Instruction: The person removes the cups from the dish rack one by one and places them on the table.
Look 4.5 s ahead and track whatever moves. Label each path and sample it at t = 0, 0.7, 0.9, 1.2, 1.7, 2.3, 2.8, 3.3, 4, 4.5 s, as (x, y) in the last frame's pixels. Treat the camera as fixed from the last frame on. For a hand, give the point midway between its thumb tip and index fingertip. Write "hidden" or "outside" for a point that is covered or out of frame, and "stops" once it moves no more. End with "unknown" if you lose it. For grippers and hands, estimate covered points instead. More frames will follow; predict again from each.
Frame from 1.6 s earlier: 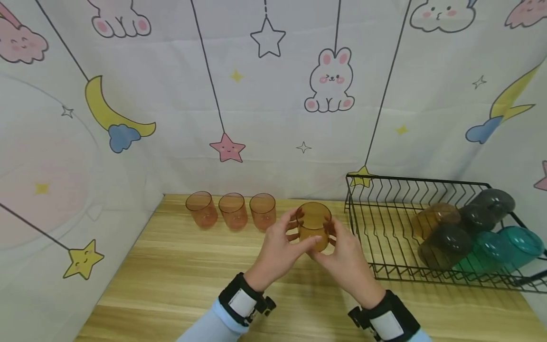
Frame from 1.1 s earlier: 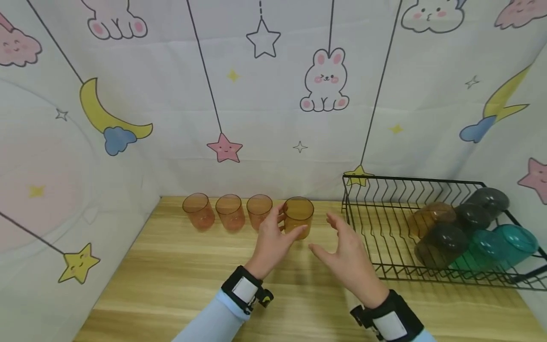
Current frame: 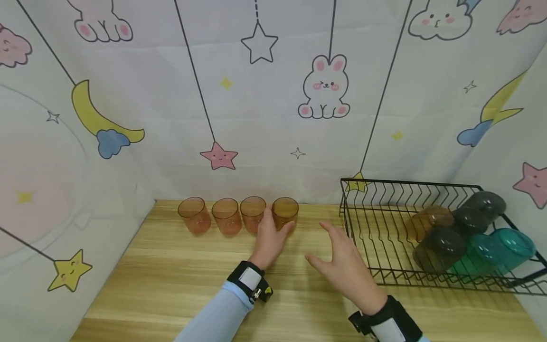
dark gray plastic cup: (439, 250) (439, 250) (439, 250) (436, 249) (432, 248) (423, 251) (411, 248) (395, 235) (361, 222) (332, 226)
left hand: (278, 211) (277, 213) (277, 216) (280, 225) (289, 247) (294, 251) (293, 252) (294, 251) (296, 250) (297, 241)
right hand: (307, 236) (337, 227) (368, 225) (402, 234) (412, 239) (409, 237) (398, 241) (387, 226) (353, 219) (331, 226)

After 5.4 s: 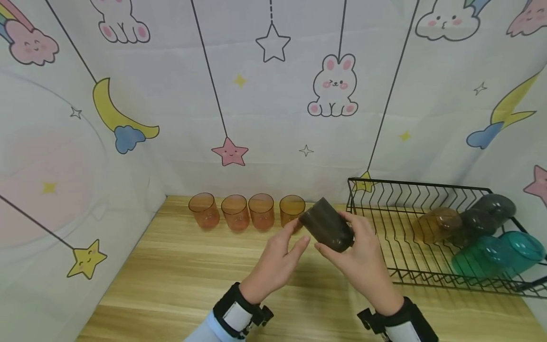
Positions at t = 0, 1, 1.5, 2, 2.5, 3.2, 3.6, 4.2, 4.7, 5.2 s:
dark gray plastic cup: (327, 225) (322, 227) (324, 228) (327, 222) (324, 211) stops
left hand: (300, 226) (306, 220) (311, 218) (316, 216) (318, 208) (318, 209) (317, 209) (307, 214) (281, 222) (279, 234)
right hand: (323, 228) (318, 232) (319, 232) (322, 228) (334, 226) (333, 228) (332, 229) (355, 221) (414, 211) (425, 217)

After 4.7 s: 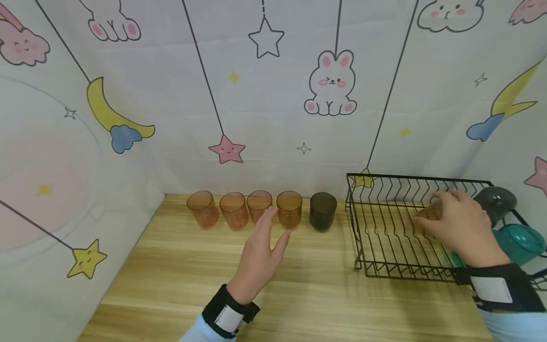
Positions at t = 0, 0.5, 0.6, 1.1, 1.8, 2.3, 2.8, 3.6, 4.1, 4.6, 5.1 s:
amber plastic cup: (431, 218) (430, 218) (429, 217) (428, 219) (424, 219) (426, 219) (409, 208) (334, 218) (327, 221) (321, 220) (316, 225)
left hand: (279, 219) (277, 231) (277, 234) (281, 244) (281, 246) (282, 246) (284, 245) (285, 235) (287, 232) (290, 222) (293, 216)
right hand: (413, 206) (425, 212) (424, 214) (425, 216) (420, 216) (420, 217) (401, 209) (338, 224) (325, 225) (325, 226) (319, 233)

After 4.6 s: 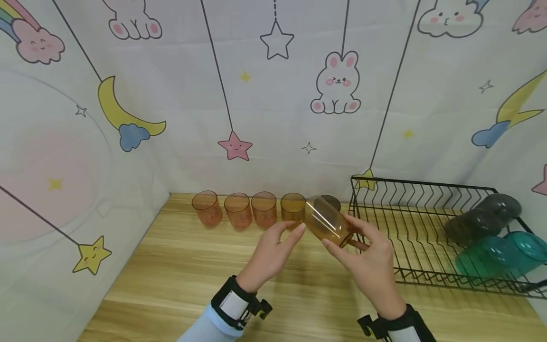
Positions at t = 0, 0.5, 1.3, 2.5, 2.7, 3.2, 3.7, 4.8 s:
amber plastic cup: (327, 221) (321, 227) (321, 231) (311, 232) (294, 229) (222, 225) (200, 229) (202, 228)
left hand: (294, 223) (297, 217) (304, 215) (304, 223) (285, 221) (217, 218) (194, 221) (201, 214)
right hand: (329, 228) (323, 234) (318, 238) (317, 238) (334, 234) (384, 233) (387, 236) (439, 230)

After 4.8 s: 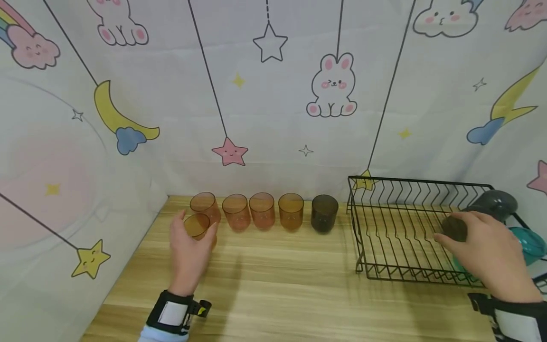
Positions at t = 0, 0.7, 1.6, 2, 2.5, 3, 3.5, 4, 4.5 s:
teal plastic cup: (462, 267) (467, 254) (452, 249) (432, 236) (391, 219) (360, 220) (337, 221) (327, 223) (321, 223)
left hand: (198, 216) (268, 226) (290, 249) (289, 248) (290, 247) (294, 243) (300, 238) (303, 224) (304, 219)
right hand: (436, 228) (458, 237) (458, 243) (435, 234) (393, 217) (361, 217) (338, 222) (330, 228) (324, 229)

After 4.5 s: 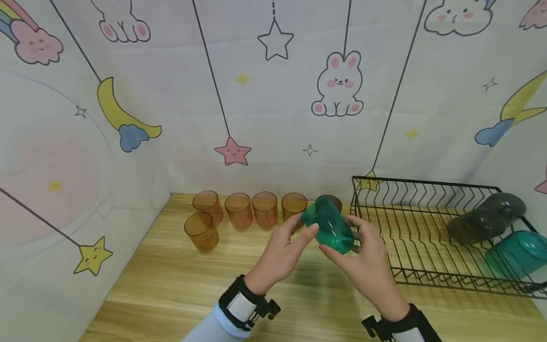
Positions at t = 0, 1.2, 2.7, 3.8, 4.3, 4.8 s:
teal plastic cup: (328, 225) (327, 232) (291, 232) (235, 232) stops
left hand: (308, 219) (320, 222) (285, 224) (231, 226) (233, 217) (272, 227)
right hand: (328, 230) (319, 236) (326, 235) (327, 239) (353, 225) (451, 223)

